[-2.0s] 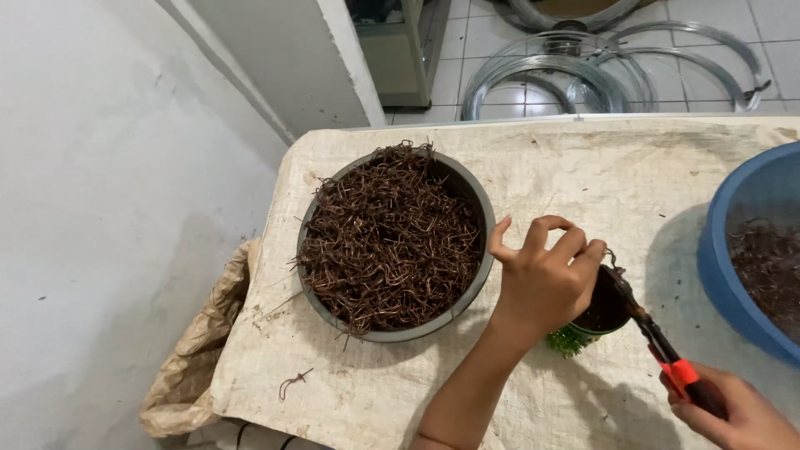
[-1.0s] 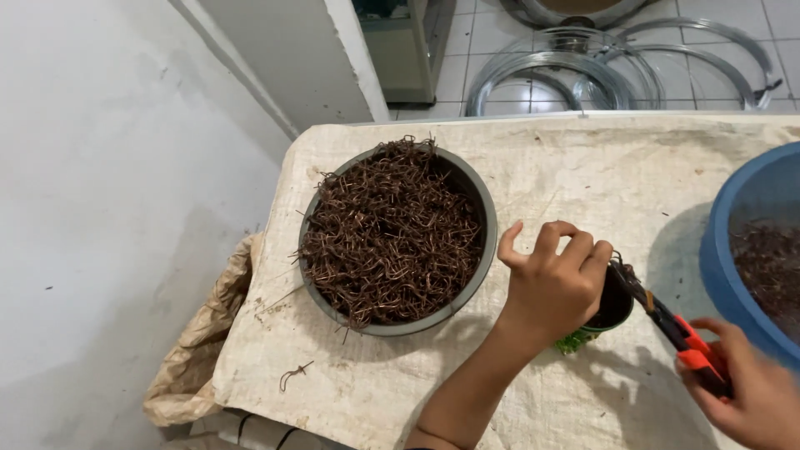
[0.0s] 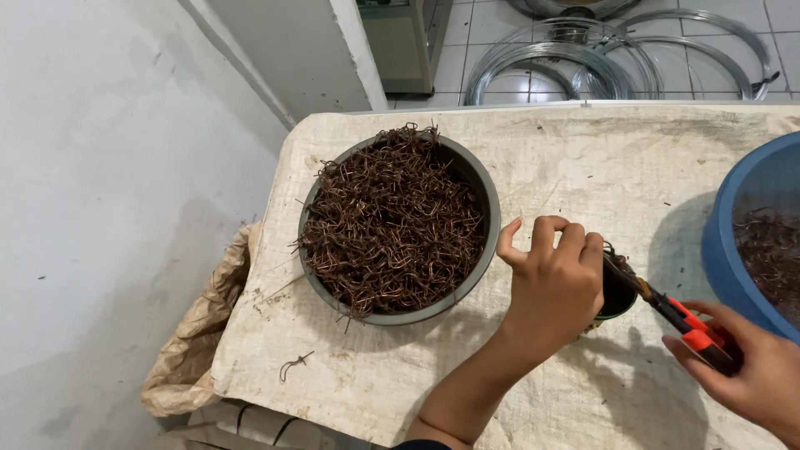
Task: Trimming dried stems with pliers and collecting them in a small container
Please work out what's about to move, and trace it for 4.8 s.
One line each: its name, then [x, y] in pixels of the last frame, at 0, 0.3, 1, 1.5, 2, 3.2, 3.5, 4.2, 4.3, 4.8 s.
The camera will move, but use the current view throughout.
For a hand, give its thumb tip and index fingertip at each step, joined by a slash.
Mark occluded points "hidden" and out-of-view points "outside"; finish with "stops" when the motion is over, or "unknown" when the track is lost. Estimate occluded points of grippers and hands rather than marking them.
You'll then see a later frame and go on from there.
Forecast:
red and black cutting pliers: [671, 314] [669, 310] [687, 309] [675, 325] [677, 367] [683, 303] [684, 304] [679, 298] [677, 299] [670, 300]
twisted brown wire-like stem: [618, 257] [622, 257] [609, 229] [746, 276] hidden hidden hidden hidden hidden hidden
left hand: [576, 257]/[588, 252] [589, 265]/[598, 246] [573, 229]/[579, 214] [728, 258]/[729, 239] outside [454, 257]/[457, 241] [441, 253]/[455, 237] [383, 185]/[391, 172] [384, 175]/[387, 158] [516, 166]/[517, 150]
right hand: [668, 345]/[682, 310] [684, 340]/[694, 342] [677, 342]/[697, 341] [652, 338]/[652, 338] [669, 342]/[670, 362] [660, 336]/[661, 341] [661, 335]/[661, 338] [656, 336]/[656, 336] stops

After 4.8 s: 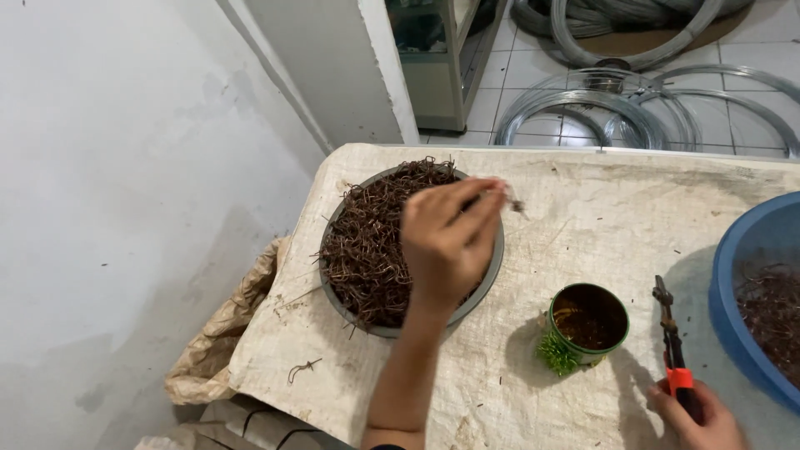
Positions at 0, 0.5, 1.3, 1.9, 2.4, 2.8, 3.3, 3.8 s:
red and black cutting pliers: [674, 351] [673, 360] [653, 345] [656, 342] [665, 338] [661, 327] [659, 316] [647, 324]
knotted brown wire-like stem: [515, 205] [600, 249] [589, 262] [589, 262] [594, 261] [596, 257] [583, 250] [657, 273]
left hand: [502, 203]/[500, 189] [589, 247]/[590, 236] [582, 255]/[581, 251] [583, 259]/[581, 257] [588, 262]/[588, 260] [590, 257]/[589, 257] [574, 243]/[572, 240] [650, 268]/[655, 251]
right hand: [650, 387]/[657, 390] [652, 391]/[657, 389] [637, 383]/[665, 355] [635, 380]/[683, 349] [673, 378]/[691, 358] [668, 365]/[695, 358] [652, 347]/[677, 343] [634, 348]/[654, 355]

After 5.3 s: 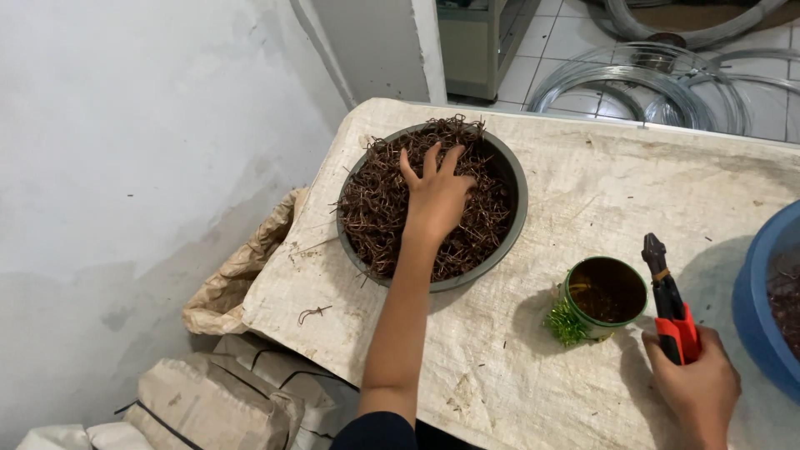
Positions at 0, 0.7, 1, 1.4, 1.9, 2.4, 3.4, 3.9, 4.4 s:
red and black cutting pliers: [668, 300] [664, 300] [676, 306] [685, 356] [657, 345] [644, 349] [657, 330] [641, 319] [701, 297]
hooked brown wire-like stem: hidden [541, 175] [601, 187] [652, 211] [661, 224] [642, 224] [642, 238] [625, 225] [640, 210]
left hand: [460, 198]/[470, 200] [529, 187]/[535, 166] [596, 212]/[597, 199] [658, 233]/[655, 223] [675, 242]/[670, 238] [661, 238]/[655, 237] [659, 252]/[656, 250] [639, 238]/[639, 236] [648, 226]/[648, 218]
right hand: [651, 336]/[677, 336] [649, 336]/[678, 336] [659, 342]/[675, 347] [665, 393]/[651, 385] [633, 369]/[622, 375] [616, 375]/[609, 365] [634, 354]/[643, 368] [635, 360]/[654, 357] [661, 329]/[677, 333]

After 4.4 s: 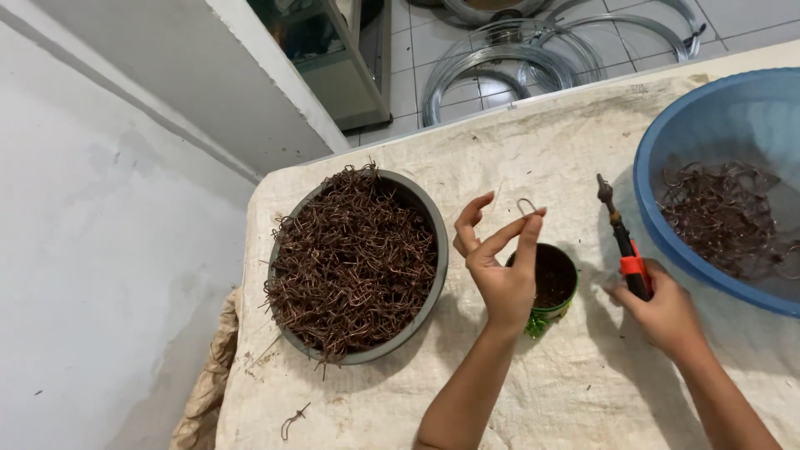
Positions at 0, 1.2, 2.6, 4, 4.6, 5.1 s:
red and black cutting pliers: [622, 239] [650, 249] [670, 272] [621, 309] stops
bent brown wire-like stem: hidden hidden hidden [543, 231] [545, 233] [535, 251]
left hand: [539, 219]/[536, 211] [603, 226]/[610, 197] [389, 241]/[388, 235] [547, 237]/[548, 235] [545, 237]/[553, 255] [544, 262]/[546, 257]
right hand: [606, 283]/[621, 278] [647, 280]/[625, 275] [649, 313]/[638, 300] [615, 353]/[609, 330] [624, 353]/[615, 332] [625, 361]/[621, 349]

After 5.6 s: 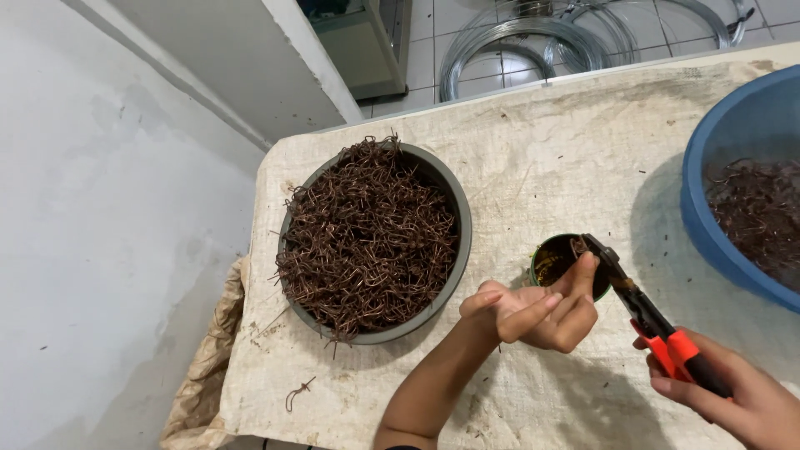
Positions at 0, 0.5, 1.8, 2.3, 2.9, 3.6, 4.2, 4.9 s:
red and black cutting pliers: [650, 319] [649, 325] [622, 302] [661, 275] [661, 248] [654, 262] stops
bent brown wire-like stem: [576, 247] [586, 253] [575, 272] [582, 231] hidden hidden hidden hidden
left hand: [583, 252]/[576, 281] [589, 257]/[596, 268] [585, 270]/[589, 279] [595, 232]/[591, 264] outside [432, 210]/[424, 191] [424, 235]/[413, 228] [451, 216]/[454, 196]
right hand: [649, 373]/[635, 352] [644, 379]/[637, 365] [630, 339]/[643, 339] [642, 317]/[646, 319] [660, 308]/[673, 324] [642, 306]/[654, 310] [639, 309]/[651, 315] [637, 307]/[648, 305]

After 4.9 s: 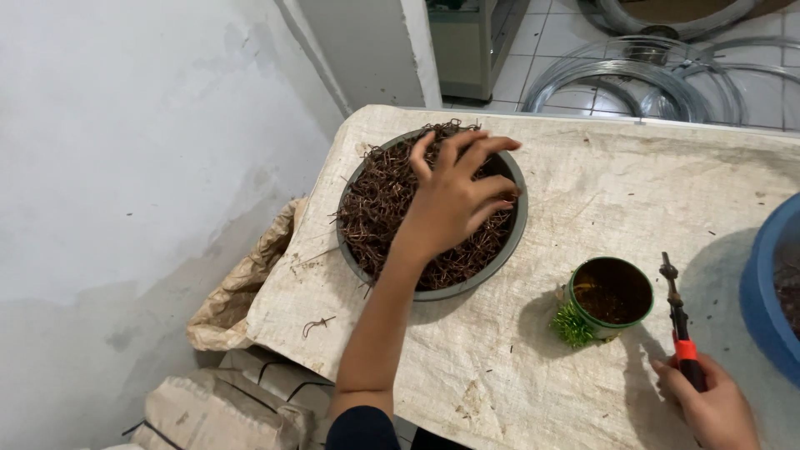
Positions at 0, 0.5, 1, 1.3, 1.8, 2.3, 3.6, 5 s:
red and black cutting pliers: [680, 324] [694, 340] [679, 350] [673, 351] [669, 347] [655, 334] [652, 321] [644, 309]
short brown wire-like stem: [516, 199] [614, 242] [646, 268] [645, 271] hidden hidden [595, 290] [590, 286]
left hand: [507, 210]/[516, 192] [593, 241]/[603, 243] [627, 258]/[630, 272] [634, 267]/[636, 277] [627, 288]/[640, 286] [599, 300]/[623, 289] [592, 303]/[588, 313] [583, 296]/[588, 300]
right hand: [655, 360]/[665, 364] [669, 373]/[676, 374] [660, 392]/[674, 383] [655, 392]/[675, 371] [659, 378]/[672, 388] [669, 380]/[678, 360] [651, 369]/[689, 315] [661, 335]/[693, 329]

